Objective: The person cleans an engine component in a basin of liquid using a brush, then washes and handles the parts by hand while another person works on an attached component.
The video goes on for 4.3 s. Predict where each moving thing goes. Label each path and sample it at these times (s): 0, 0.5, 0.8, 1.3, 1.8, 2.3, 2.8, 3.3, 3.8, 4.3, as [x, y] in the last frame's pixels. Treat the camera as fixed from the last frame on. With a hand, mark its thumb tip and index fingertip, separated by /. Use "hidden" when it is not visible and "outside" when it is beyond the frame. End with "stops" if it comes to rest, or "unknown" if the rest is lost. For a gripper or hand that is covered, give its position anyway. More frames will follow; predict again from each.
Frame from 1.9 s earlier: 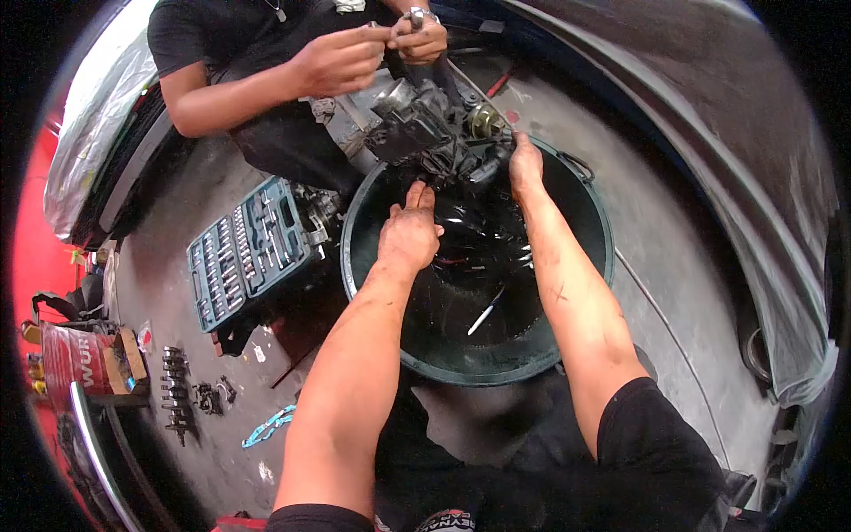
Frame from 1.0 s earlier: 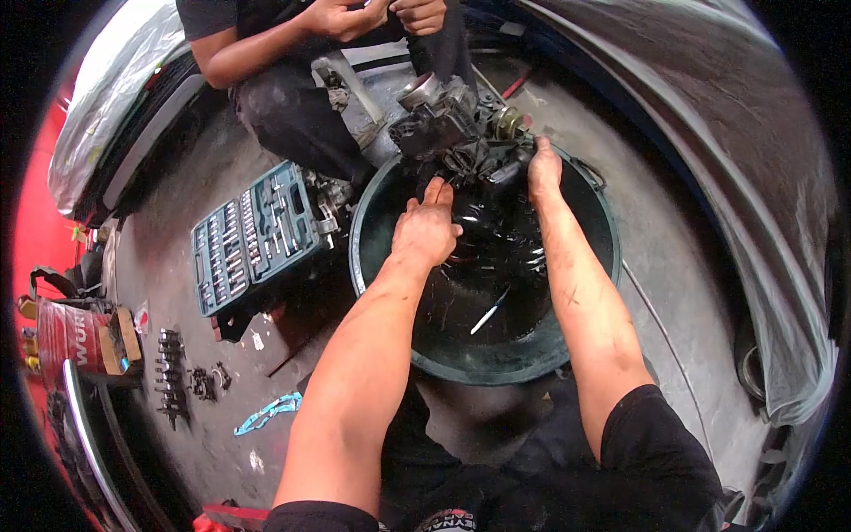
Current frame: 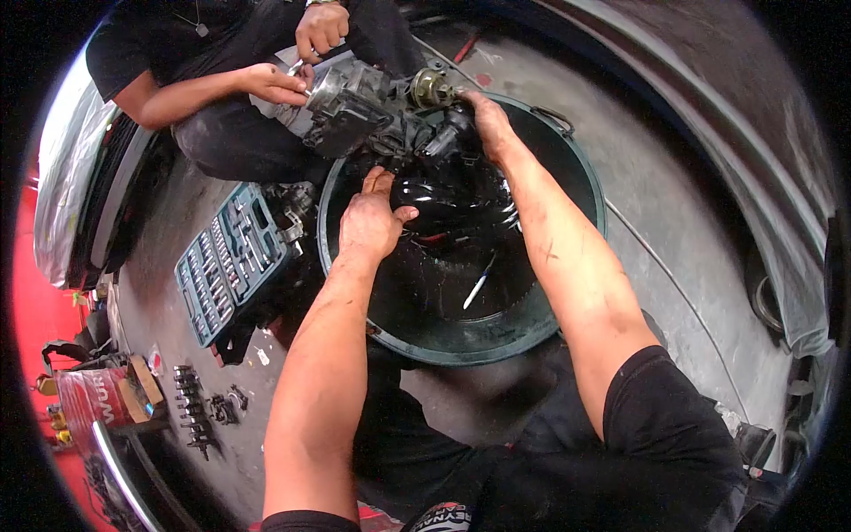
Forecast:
black intake manifold with throttle body: [419, 153] [425, 161] [436, 159] [444, 154] stops
left hand: [411, 212]/[385, 176] [413, 214]/[390, 181] [417, 211]/[398, 176] [414, 206]/[404, 176] [425, 207]/[409, 173] [428, 211]/[409, 176] [430, 208]/[409, 174] stops
right hand: [461, 90]/[450, 98] [468, 87]/[467, 94] [479, 87]/[464, 95] [487, 83]/[474, 90] [510, 89]/[495, 94] [514, 90]/[496, 90] [511, 90]/[493, 94] [488, 87]/[475, 95] [479, 93]/[478, 98] [473, 93]/[467, 97]

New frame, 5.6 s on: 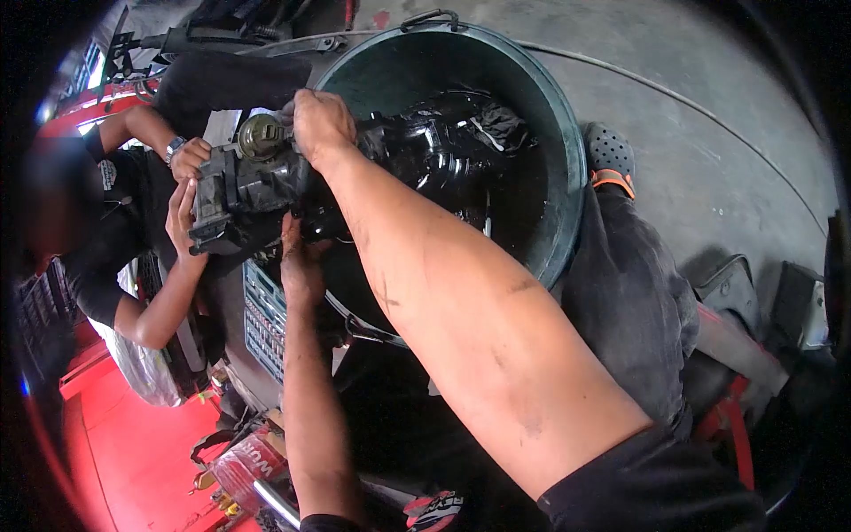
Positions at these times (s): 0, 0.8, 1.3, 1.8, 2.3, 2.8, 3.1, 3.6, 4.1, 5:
black intake manifold with throttle body: [348, 173] [315, 172] [308, 185] [309, 188] [313, 183] [315, 182] [317, 180] [317, 182] [320, 179] [331, 169]
left hand: [317, 240]/[302, 214] [328, 243]/[303, 217] [329, 238]/[299, 217] [329, 238]/[300, 218] [329, 236]/[303, 214] [329, 240]/[304, 219] [332, 235]/[303, 212] [331, 236]/[304, 215] [332, 236]/[304, 214] [346, 231]/[311, 208]
right hand: [303, 92]/[292, 111] [283, 117]/[289, 116] [286, 112]/[288, 114] [296, 104]/[303, 102] [300, 90]/[310, 93] [302, 88]/[313, 93] [305, 82]/[318, 95] [302, 81]/[311, 96] [310, 76]/[319, 91] [324, 62]/[338, 81]

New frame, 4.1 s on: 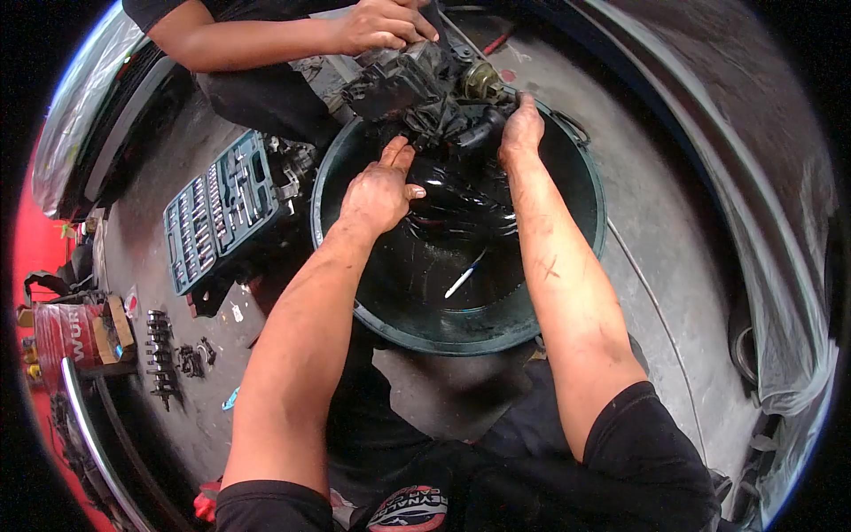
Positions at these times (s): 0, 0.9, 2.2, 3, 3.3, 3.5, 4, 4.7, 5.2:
left hand: [417, 189]/[406, 151] [432, 195]/[416, 154] stops
right hand: [524, 89]/[505, 97] [534, 92]/[516, 105] [534, 92]/[522, 104] [536, 93]/[526, 101] [537, 93]/[526, 104] [537, 94]/[528, 101] [534, 95]/[522, 106] stops

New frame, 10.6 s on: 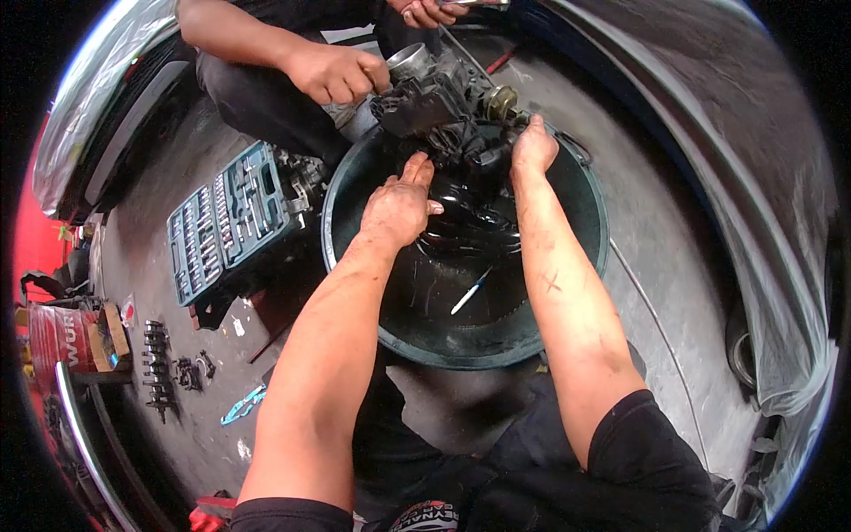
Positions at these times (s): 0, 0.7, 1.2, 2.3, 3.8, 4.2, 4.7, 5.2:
left hand: [437, 206]/[427, 166] [436, 205]/[426, 164] [438, 204]/[427, 163] [436, 202]/[425, 160] [432, 198]/[416, 159] [442, 197]/[419, 155] stops
right hand: [536, 113]/[524, 125] [533, 113]/[521, 125] [531, 108]/[526, 127] [534, 111]/[523, 127] [510, 100]/[506, 106] [510, 100]/[503, 104] [508, 100]/[504, 101] [478, 262]/[488, 257]

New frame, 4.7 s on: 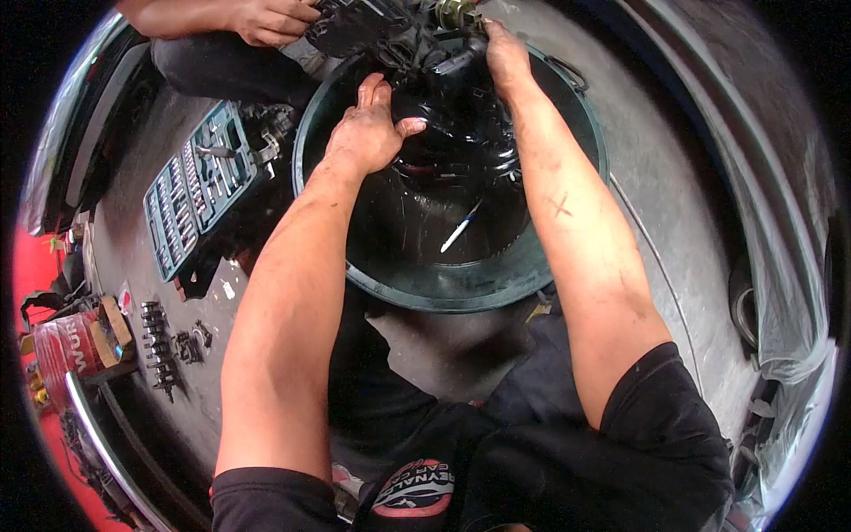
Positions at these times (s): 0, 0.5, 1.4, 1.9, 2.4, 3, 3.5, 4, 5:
black intake manifold with throttle body: [436, 90] [438, 93] [447, 94] [449, 85] [437, 84] [427, 83] stops
left hand: [421, 119]/[378, 85] [417, 119]/[381, 84] [420, 120]/[383, 80] [407, 120]/[377, 83] [373, 112]/[369, 80] [377, 117]/[368, 85] stops
right hand: [485, 19]/[482, 23] [464, 196]/[475, 190] [408, 206]/[415, 191] [436, 189]/[436, 133] [393, 161]/[402, 102] [400, 176]/[394, 106] [400, 176]/[391, 109] unknown

